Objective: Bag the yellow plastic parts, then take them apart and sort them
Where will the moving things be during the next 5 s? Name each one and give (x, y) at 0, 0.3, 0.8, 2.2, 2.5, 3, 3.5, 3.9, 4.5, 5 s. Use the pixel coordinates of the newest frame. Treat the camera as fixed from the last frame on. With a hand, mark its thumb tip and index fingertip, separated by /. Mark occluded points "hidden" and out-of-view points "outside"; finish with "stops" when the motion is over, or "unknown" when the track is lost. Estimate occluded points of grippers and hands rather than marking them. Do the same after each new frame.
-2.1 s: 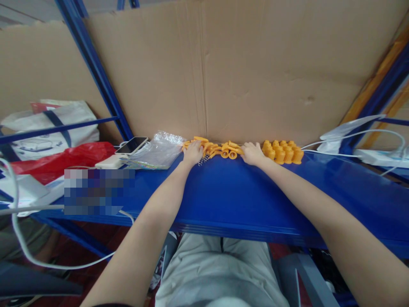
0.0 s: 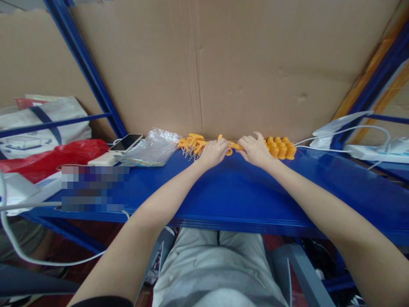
yellow plastic cone cap: (242, 147) (241, 146) (261, 137) (253, 143) stops
yellow plastic stem with spring: (232, 145) (227, 149) (212, 146) (197, 138) (201, 135) hidden hidden hidden hidden hidden
yellow plastic cone cap: hidden hidden hidden hidden hidden hidden (235, 144) (244, 130) (260, 137) (253, 144)
yellow plastic stem with spring: hidden hidden hidden hidden hidden (227, 143) (229, 143) (237, 144) (244, 149) (240, 147)
left hand: (228, 148)/(228, 147) (229, 150)/(229, 155) (218, 145)/(218, 147) (195, 145)/(202, 143) (199, 143)/(205, 143) (207, 145)/(211, 147) (209, 148)/(213, 145) (209, 147)/(210, 144) (208, 148)/(210, 141) (210, 148)/(212, 138)
right hand: (237, 148)/(237, 146) (243, 145)/(236, 146) (255, 138)/(258, 140) (255, 139)/(255, 140) (252, 140)/(252, 139) (235, 150)/(232, 144) (234, 147)/(232, 144) (236, 137)/(238, 133) (248, 137)/(255, 137) (248, 143)/(251, 143)

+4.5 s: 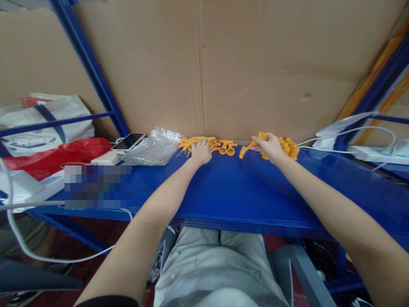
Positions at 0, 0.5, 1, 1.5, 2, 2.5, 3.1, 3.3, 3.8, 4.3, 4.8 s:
yellow plastic cone cap: (263, 137) (256, 144) (249, 146) (246, 152) (247, 150) (244, 149) (241, 151) (240, 152) (243, 153) (242, 149) (242, 149)
yellow plastic stem with spring: (246, 149) (242, 147) (237, 146) (237, 151) (237, 149) (236, 147) (232, 152) (230, 153) (235, 152) (235, 149) (232, 150)
left hand: (210, 148)/(212, 140) (212, 147)/(214, 138) (226, 149)/(231, 144) (230, 151)/(232, 149) (229, 148)/(233, 146) (230, 147)/(234, 147) (230, 154)/(231, 159) (232, 152)/(231, 161) (232, 153)/(232, 152) (233, 151)/(233, 153) (231, 152)/(233, 157)
right hand: (251, 137)/(258, 137) (250, 143)/(253, 143) (240, 145)/(243, 145) (242, 155)/(240, 151) (238, 153)/(238, 149) (238, 151)/(240, 150) (238, 153)/(238, 151) (236, 154)/(237, 152) (241, 154)/(240, 153) (243, 149)/(240, 149) (244, 147)/(238, 150)

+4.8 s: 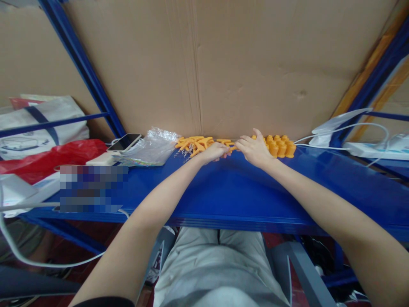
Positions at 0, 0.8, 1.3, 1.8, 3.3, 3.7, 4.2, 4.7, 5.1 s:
yellow plastic cone cap: (239, 148) (240, 148) (240, 152) (240, 150) (262, 137) (262, 136) (259, 139) stops
yellow plastic stem with spring: (229, 149) (233, 148) (233, 149) (233, 148) (216, 149) (217, 151) (216, 150) (214, 147) (213, 147)
left hand: (228, 150)/(230, 156) (230, 148)/(229, 151) (229, 148)/(229, 148) (227, 147)/(229, 148) (215, 150)/(216, 151) (211, 151)/(215, 150) (211, 150)/(215, 149) (207, 147)/(215, 147) (207, 146)/(214, 146)
right hand: (241, 146)/(235, 148) (239, 148)/(235, 148) (238, 152)/(237, 151) (238, 151)/(237, 150) (260, 137)/(259, 135) (259, 138)/(260, 134) (258, 141)/(257, 137) (254, 142)/(254, 143) (255, 141)/(253, 142)

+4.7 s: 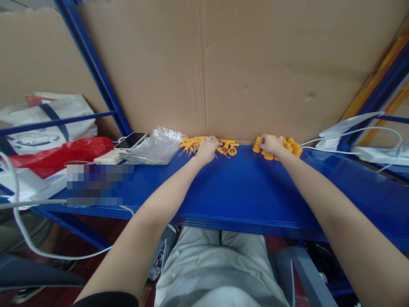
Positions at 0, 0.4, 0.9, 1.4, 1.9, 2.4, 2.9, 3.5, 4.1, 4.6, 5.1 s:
left hand: (211, 148)/(219, 147) (211, 146)/(218, 147) (210, 149)/(217, 149) (216, 151)/(218, 143) (212, 155)/(220, 146) (221, 157)/(222, 148) (221, 156)/(223, 148) (226, 144)/(231, 139) (225, 148)/(232, 147) (227, 149)/(232, 148) (227, 150)/(231, 150)
right hand: (259, 144)/(258, 144) (260, 143)/(257, 144) (261, 146)/(257, 142) (247, 142)/(245, 137) (225, 151)/(224, 148) (225, 153)/(225, 150) (237, 141)/(234, 139) (238, 146)/(231, 136) (238, 146)/(233, 145) (238, 148)/(233, 145) (235, 149)/(234, 145)

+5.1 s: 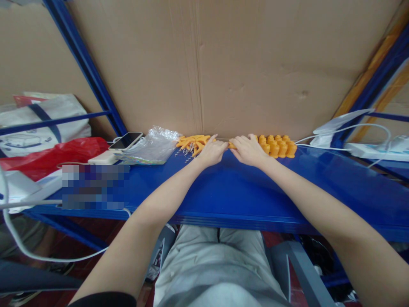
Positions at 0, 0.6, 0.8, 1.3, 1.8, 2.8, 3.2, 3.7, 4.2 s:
yellow plastic cone cap: (233, 147) (235, 146) (233, 146) (234, 145) (235, 144) (254, 136) (259, 140) (258, 146) (255, 148)
yellow plastic stem with spring: (228, 145) (227, 145) (227, 145) (227, 145) (227, 144) (221, 144) (214, 140) (218, 137) hidden
left hand: (223, 148)/(227, 148) (224, 149)/(229, 149) (223, 148)/(228, 148) (223, 148)/(227, 148) (225, 147)/(229, 147) (225, 146)/(226, 144) (216, 140)/(218, 138) (215, 146)/(220, 143) (219, 156)/(222, 148)
right hand: (231, 148)/(230, 144) (235, 145)/(231, 144) (233, 147)/(230, 145) (235, 145)/(230, 144) (237, 142)/(231, 143) (254, 137)/(250, 134) (256, 139)/(255, 138) (257, 145)/(255, 144) (257, 148)/(255, 141)

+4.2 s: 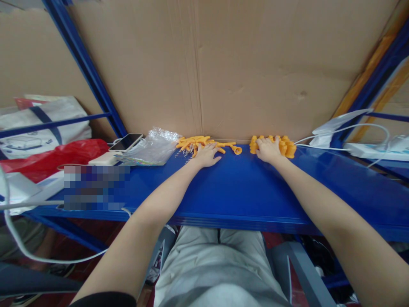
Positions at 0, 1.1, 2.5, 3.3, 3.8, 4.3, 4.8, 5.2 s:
yellow plastic cone cap: (238, 150) (240, 150) (235, 148) (236, 149) (234, 150) (237, 148) (255, 140) (258, 142)
yellow plastic stem with spring: (229, 144) (232, 146) (229, 147) (229, 150) (229, 149) (228, 151) (219, 147) (216, 142)
left hand: (219, 157)/(222, 149) (221, 153)/(221, 150) (225, 149)/(227, 149) (229, 152)/(228, 154) (227, 153)/(227, 154) (234, 152)/(228, 157) (225, 147)/(226, 148) (215, 143)/(219, 144)
right hand: (257, 148)/(254, 142) (238, 154)/(240, 149) (238, 149)/(232, 144) (237, 147)/(233, 148) (235, 151)/(230, 147) (238, 146)/(233, 148) (253, 139)/(253, 137) (253, 142)/(256, 142)

